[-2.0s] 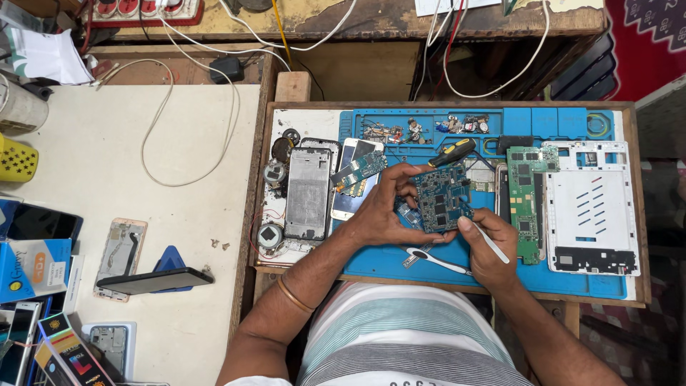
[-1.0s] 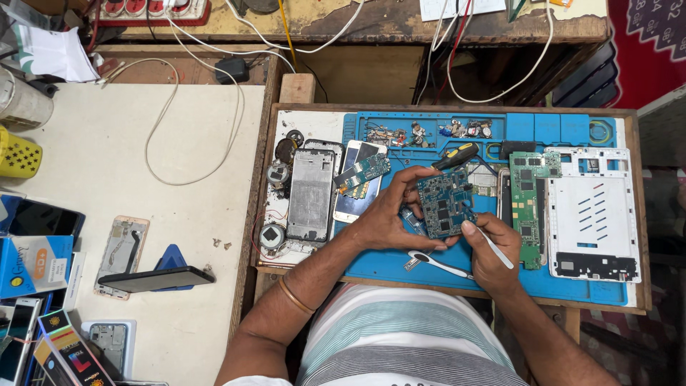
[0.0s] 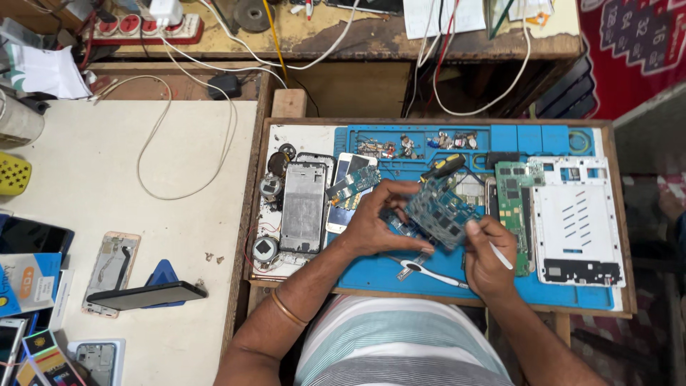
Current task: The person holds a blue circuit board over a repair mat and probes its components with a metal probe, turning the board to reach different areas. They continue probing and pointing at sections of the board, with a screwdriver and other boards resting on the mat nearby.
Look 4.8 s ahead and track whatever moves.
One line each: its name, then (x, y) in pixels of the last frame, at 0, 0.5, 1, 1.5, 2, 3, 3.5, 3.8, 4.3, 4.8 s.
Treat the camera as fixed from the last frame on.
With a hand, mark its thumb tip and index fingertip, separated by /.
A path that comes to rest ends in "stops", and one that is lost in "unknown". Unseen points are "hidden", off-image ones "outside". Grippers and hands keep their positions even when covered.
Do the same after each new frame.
large blue circuit board: (442, 214) (457, 241) (455, 221) (452, 224) (403, 173) (403, 171) (412, 178) (411, 178) (422, 190) (438, 216)
metal tweezers probe: (496, 250) (519, 266) (511, 251) (510, 254) (486, 237) (476, 245) (482, 247) (479, 245) (485, 248) (479, 248)
left hand: (426, 251)/(416, 191) (448, 273)/(457, 211) (448, 250)/(446, 195) (448, 258)/(451, 196) (418, 196)/(391, 154) (418, 192)/(395, 152) (424, 201)/(403, 157) (423, 202)/(402, 159) (432, 217)/(416, 169) (441, 244)/(438, 196)
right hand: (479, 224)/(470, 232) (493, 237)/(488, 246) (485, 229)/(473, 234) (484, 230)/(472, 237) (472, 236)/(462, 220) (466, 241)/(450, 230) (484, 238)/(458, 232) (476, 242)/(464, 232) (479, 248)/(480, 236) (473, 250)/(471, 236)

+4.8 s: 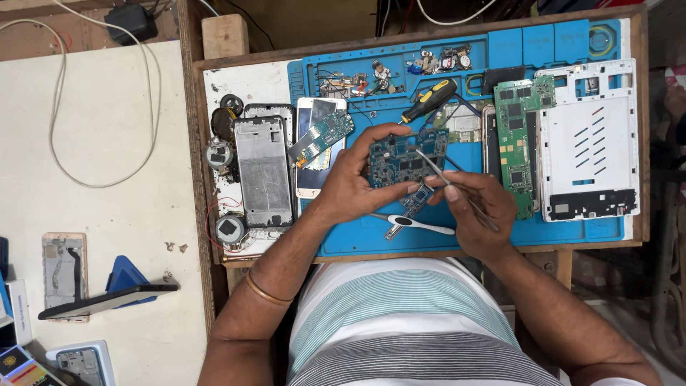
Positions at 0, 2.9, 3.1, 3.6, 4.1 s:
large blue circuit board: (407, 159) (428, 153) (435, 151) (426, 170) (422, 166)
metal tweezers probe: (458, 190) (486, 200) (492, 199) (492, 198) (486, 200)
right hand: (450, 193)/(448, 177) (459, 178)/(443, 187) (467, 172)/(452, 183) (465, 175)/(444, 183) (461, 176)/(443, 185)

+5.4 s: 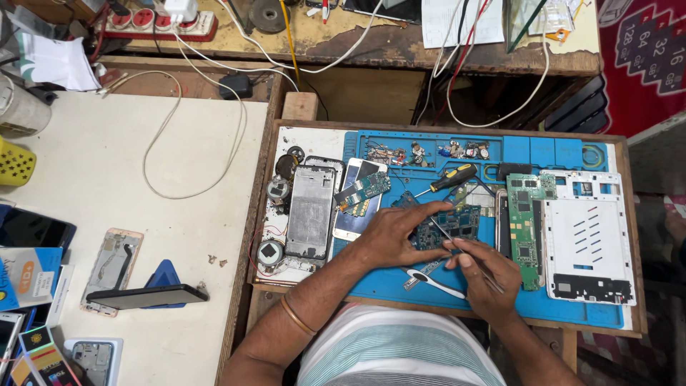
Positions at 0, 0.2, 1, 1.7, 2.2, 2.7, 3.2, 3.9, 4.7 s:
large blue circuit board: (446, 226) (447, 227) (435, 213) (432, 211) (442, 228) (450, 232) (448, 232) (412, 184) (428, 208)
metal tweezers probe: (467, 255) (465, 262) (485, 249) (481, 247) (498, 273) (503, 271) (502, 273) (479, 250) (485, 247)
left hand: (443, 255)/(449, 205) (445, 257)/(450, 206) (443, 243)/(434, 189) (439, 241)/(428, 190) (440, 262)/(442, 204) (441, 265)/(444, 202) (439, 264)/(437, 205) (417, 205)/(397, 159) (434, 233)/(424, 181)
right hand: (462, 258)/(456, 242) (460, 258)/(454, 245) (483, 248)/(477, 235) (482, 248)/(475, 236) (482, 248)/(460, 253) (481, 244)/(464, 257) (479, 245)/(462, 256) (467, 251)/(465, 234) (481, 250)/(472, 229)

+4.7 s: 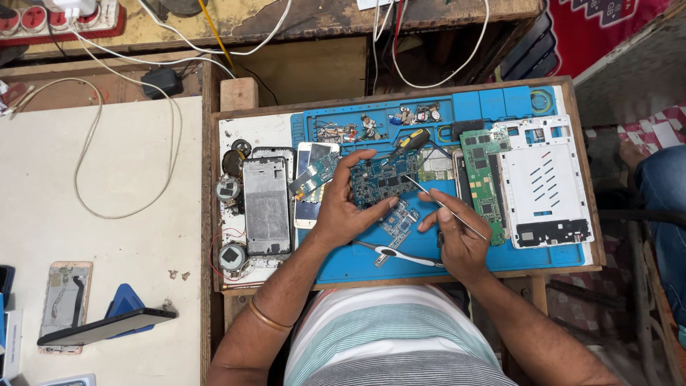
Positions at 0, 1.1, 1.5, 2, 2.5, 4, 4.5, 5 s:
large blue circuit board: (385, 179) (379, 175) (378, 176) (381, 178) (385, 187) (401, 196) stops
metal tweezers probe: (446, 208) (443, 212) (442, 213) (435, 216) (440, 215) (461, 233) (466, 230) (466, 231)
left hand: (394, 203)/(376, 152) (390, 200)/(366, 152) (390, 200)/(365, 153) (392, 203)/(369, 155) (394, 207)/(376, 164) (401, 231)/(395, 167) (407, 230)/(390, 165) (404, 230)/(388, 166)
right hand: (443, 212)/(432, 193) (438, 214)/(430, 196) (437, 216)/(428, 198) (429, 221)/(421, 202) (435, 217)/(426, 199) (435, 214)/(425, 217) (442, 209)/(431, 205) (439, 214)/(428, 217)

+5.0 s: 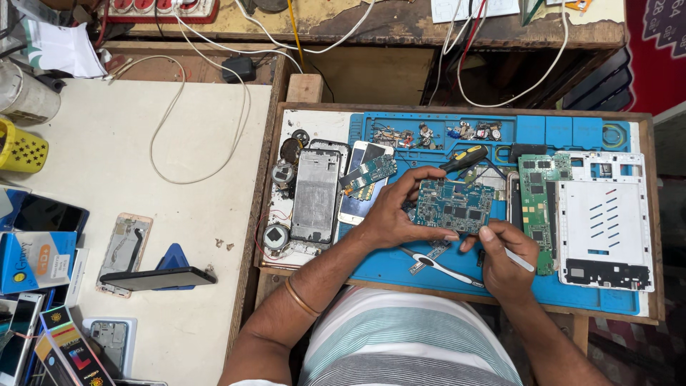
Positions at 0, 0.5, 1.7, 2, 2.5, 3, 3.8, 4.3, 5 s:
large blue circuit board: (453, 207) (457, 208) (463, 206) (464, 205) (464, 202) (473, 199) stops
metal tweezers probe: (512, 255) (513, 256) (500, 255) (497, 255) (493, 256) (498, 253) (503, 254) (497, 255) (507, 256)
left hand: (448, 241)/(441, 175) (449, 242)/(443, 177) (443, 226)/(442, 166) (434, 202)/(434, 178) (429, 192)/(429, 184) (429, 192)/(432, 181) (432, 195)/(431, 188) (429, 197)/(436, 179) (432, 192)/(441, 175)
right hand: (485, 232)/(472, 234) (486, 233)/(471, 236) (472, 241)/(464, 236) (465, 242)/(460, 236) (461, 241)/(461, 243) (468, 236)/(464, 234) (475, 232)/(466, 230) (471, 235)/(462, 234) (479, 232)/(466, 230)

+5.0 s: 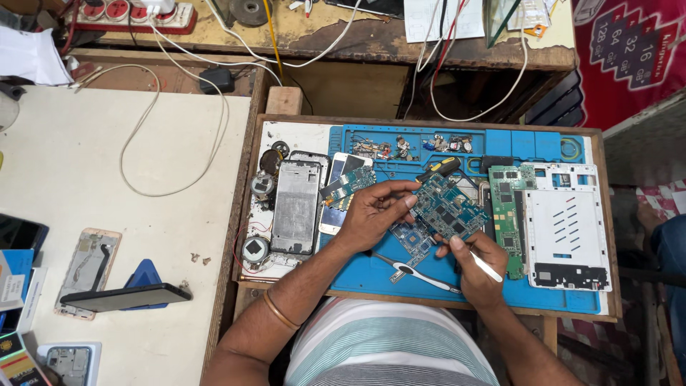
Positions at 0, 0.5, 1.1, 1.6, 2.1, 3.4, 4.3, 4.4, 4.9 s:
large blue circuit board: (448, 209) (447, 209) (439, 217) (435, 224) (437, 228) (445, 212) (457, 205) stops
left hand: (410, 202)/(418, 185) (412, 202)/(417, 183) (406, 199)/(418, 186) (406, 209)/(422, 195) (406, 214)/(417, 203) (412, 203)/(418, 185) (420, 216)/(418, 195) stops

